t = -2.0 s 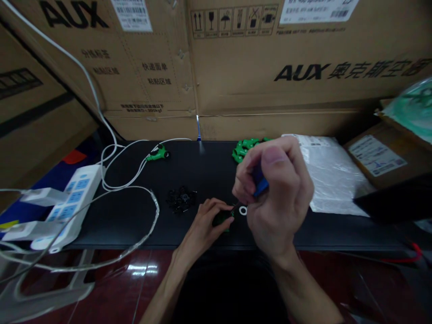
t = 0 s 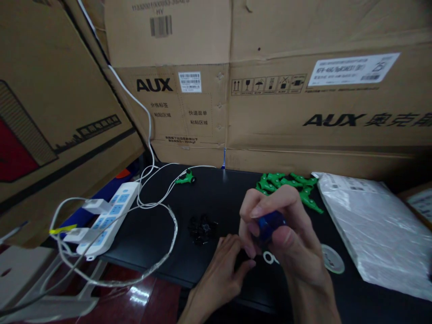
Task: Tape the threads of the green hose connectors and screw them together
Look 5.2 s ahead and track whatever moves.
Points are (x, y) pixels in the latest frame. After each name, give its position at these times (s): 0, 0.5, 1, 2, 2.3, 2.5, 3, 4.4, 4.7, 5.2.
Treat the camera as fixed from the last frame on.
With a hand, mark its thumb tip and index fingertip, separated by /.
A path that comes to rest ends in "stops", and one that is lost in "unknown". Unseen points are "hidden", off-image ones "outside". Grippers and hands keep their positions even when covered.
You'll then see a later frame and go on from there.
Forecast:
blue-handled screwdriver: (267, 229) (274, 224) (290, 226) (297, 222) (292, 229) (303, 225) (310, 229) (318, 228) (315, 227) (297, 222)
left hand: (252, 265)/(254, 249) (253, 264)/(255, 250) (255, 263)/(256, 253) (254, 263)/(254, 255) (254, 263)/(255, 255) (254, 262)/(254, 254) (251, 262)/(254, 255) (246, 253)/(254, 256) (244, 250)/(245, 247) (240, 247)/(245, 240)
right hand: (278, 236)/(262, 224) (278, 209)/(280, 205) (298, 216)/(283, 205) (311, 208)/(276, 211) (300, 207)/(278, 217) (316, 212)/(280, 210) (313, 214)/(285, 211) (300, 214)/(282, 210) (254, 228)/(248, 204) (240, 229)/(248, 209)

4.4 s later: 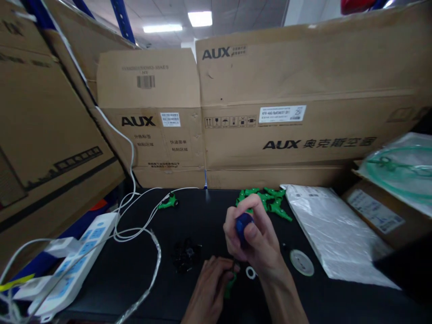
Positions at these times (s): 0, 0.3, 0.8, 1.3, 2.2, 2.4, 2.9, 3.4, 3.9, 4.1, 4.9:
blue-handled screwdriver: (243, 227) (240, 226) (233, 224) (236, 225) (248, 224) (323, 250) (351, 280) (340, 269) stops
green Y-shaped hose connector: (230, 281) (229, 280) (229, 278) (229, 276) (227, 274) (228, 270) (233, 268) (235, 268) (238, 266) (240, 268) (232, 279)
left hand: (229, 273)/(237, 274) (228, 270)/(230, 268) (225, 268)/(229, 259) (224, 266)/(229, 262) (228, 274)/(230, 270) (230, 271)/(231, 264) (234, 267)/(235, 261) (236, 265)/(237, 261) (238, 265)/(240, 261) (240, 267)/(243, 263) (234, 273)/(236, 271)
right hand: (246, 222)/(237, 221) (217, 237)/(215, 220) (210, 241)/(216, 224) (207, 240)/(214, 226) (228, 216)/(233, 230) (291, 234)/(289, 233) (351, 293)/(330, 270) (354, 286)/(330, 264) (346, 280)/(337, 266) (272, 299)/(269, 272) (228, 294)/(234, 263)

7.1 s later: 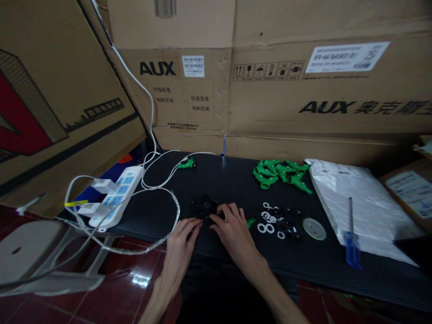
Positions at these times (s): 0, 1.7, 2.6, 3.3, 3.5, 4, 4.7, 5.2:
blue-handled screwdriver: (352, 238) (371, 197) (270, 178) (270, 174) (251, 182) (248, 173) (260, 173) (264, 172)
green Y-shaped hose connector: (248, 223) (246, 230) stops
left hand: (199, 225)/(204, 222) (241, 228)/(242, 222) (240, 229)/(241, 222) unknown
right hand: (212, 226)/(209, 218) (404, 171)/(393, 171) (298, 151)/(274, 172) (252, 165)/(256, 178) (247, 170)/(245, 180) (259, 153)/(244, 165) (260, 169)/(255, 166) (272, 163)/(254, 176)

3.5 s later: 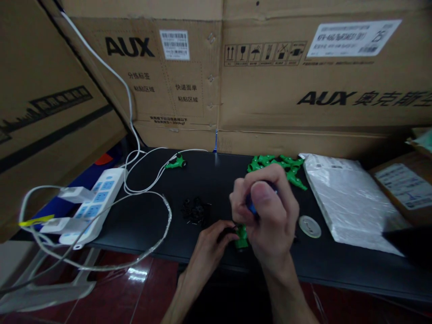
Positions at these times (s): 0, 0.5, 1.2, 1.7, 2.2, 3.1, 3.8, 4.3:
blue-handled screwdriver: (253, 203) (251, 190) (265, 193) (268, 192) (267, 194) (263, 194) (253, 195) (257, 192)
left hand: (233, 232)/(239, 230) (235, 234)/(239, 230) (233, 235)/(236, 226) (233, 234)/(236, 229) (233, 234)/(237, 229) (234, 234)/(237, 230) (229, 229)/(232, 239) (228, 230)/(234, 230)
right hand: (247, 186)/(244, 196) (263, 162)/(243, 178) (266, 188)/(258, 181) (282, 178)/(258, 196) (280, 184)/(261, 189) (268, 186)/(250, 177) (261, 185)/(237, 181) (208, 212)/(223, 182)

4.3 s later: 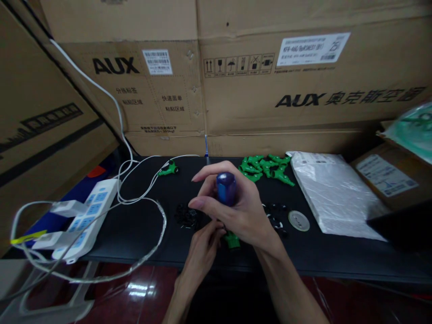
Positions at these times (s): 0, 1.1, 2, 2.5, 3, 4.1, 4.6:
blue-handled screwdriver: (226, 190) hidden (251, 240) (238, 258) (272, 265) outside (338, 224)
green Y-shaped hose connector: (232, 239) (231, 239) (229, 229) (227, 229) (227, 229) (227, 229) (232, 230)
left hand: (220, 231)/(226, 230) (220, 231)/(221, 238) (216, 226)/(221, 224) (192, 229)/(195, 226) (187, 228)/(187, 221) (196, 233)/(193, 222) (236, 244)/(236, 226)
right hand: (186, 211)/(197, 184) (184, 216)/(198, 193) (232, 234)/(234, 234) (220, 250)/(219, 247) (247, 251)/(244, 250) outside/(415, 241) (357, 244)/(325, 220)

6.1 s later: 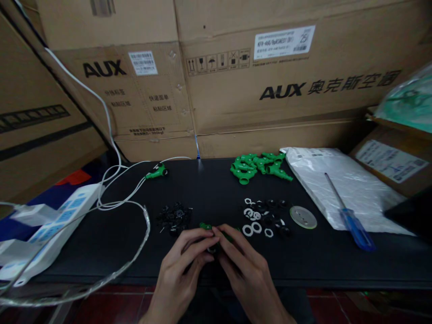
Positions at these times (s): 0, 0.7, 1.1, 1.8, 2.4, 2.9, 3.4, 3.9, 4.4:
black threaded collar with white washer: (213, 248) (215, 240) (214, 242) (195, 259) (204, 256) (203, 249) (209, 244) (212, 244) (215, 249)
round grey disc: (303, 217) (303, 217) (303, 217) (303, 217) (302, 218) (320, 213) (250, 250) (244, 251) (246, 249)
left hand: (205, 251)/(219, 238) (203, 266)/(191, 250) (208, 261)/(202, 244) (195, 262)/(194, 244) (209, 265)/(205, 245) (197, 249)/(199, 242) (215, 254)/(205, 236) (219, 256)/(214, 230) (221, 264)/(214, 235)
right hand: (222, 252)/(211, 231) (224, 246)/(216, 229) (225, 247)/(217, 230) (222, 242)/(212, 229) (299, 216)/(309, 212) (305, 210)/(319, 211) (235, 251)/(235, 256) (229, 254)/(234, 265) (231, 252)/(237, 265)

